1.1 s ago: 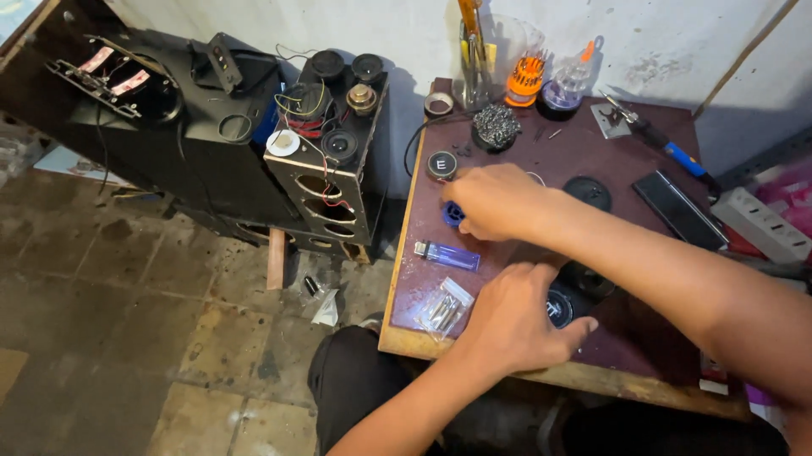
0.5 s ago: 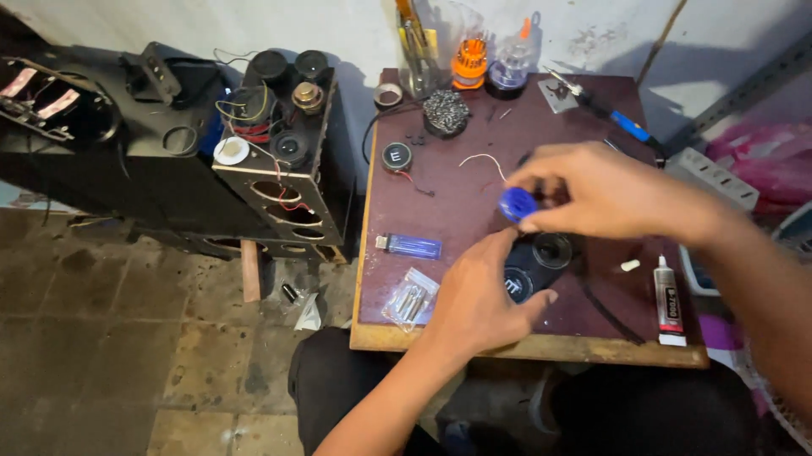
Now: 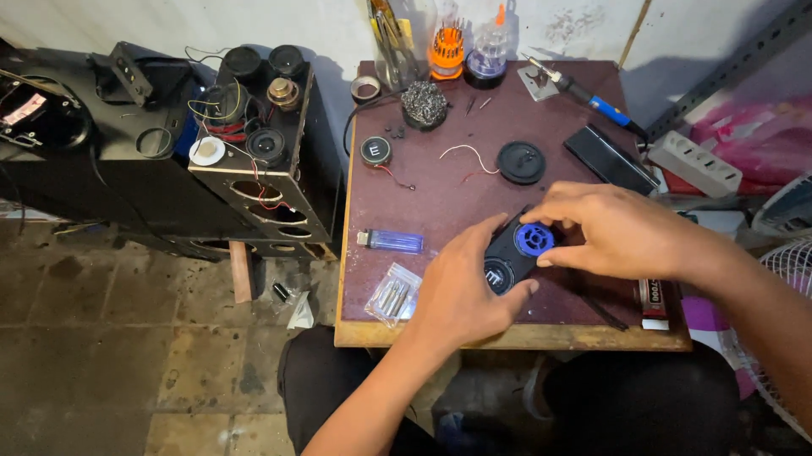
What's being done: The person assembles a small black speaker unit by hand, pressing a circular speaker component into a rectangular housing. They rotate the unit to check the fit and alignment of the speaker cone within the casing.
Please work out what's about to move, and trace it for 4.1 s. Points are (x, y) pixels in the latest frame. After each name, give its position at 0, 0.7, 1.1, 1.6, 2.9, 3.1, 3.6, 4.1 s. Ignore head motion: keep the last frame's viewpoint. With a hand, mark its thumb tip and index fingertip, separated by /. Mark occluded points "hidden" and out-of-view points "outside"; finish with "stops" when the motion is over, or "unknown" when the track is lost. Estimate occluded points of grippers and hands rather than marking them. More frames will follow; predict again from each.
round blue plastic speaker grille: (534, 238) (476, 185) (380, 202) stops
black rectangular speaker housing: (511, 258) (513, 256) (506, 262) (515, 262) (522, 254) (530, 250) (536, 245) (549, 248)
left hand: (531, 285)/(504, 216) (528, 285)/(500, 224) (525, 289)/(496, 244) (526, 287)/(512, 232) (526, 296)/(509, 210) (531, 287)/(517, 210) (548, 271)/(522, 216) (573, 279)/(536, 220)
right hand: (544, 261)/(524, 226) (487, 212)/(466, 178) (390, 219)/(382, 192) (522, 228)/(505, 199) (588, 231)/(583, 205) (589, 225)/(582, 197) (610, 212)/(574, 192) (598, 211)/(571, 196)

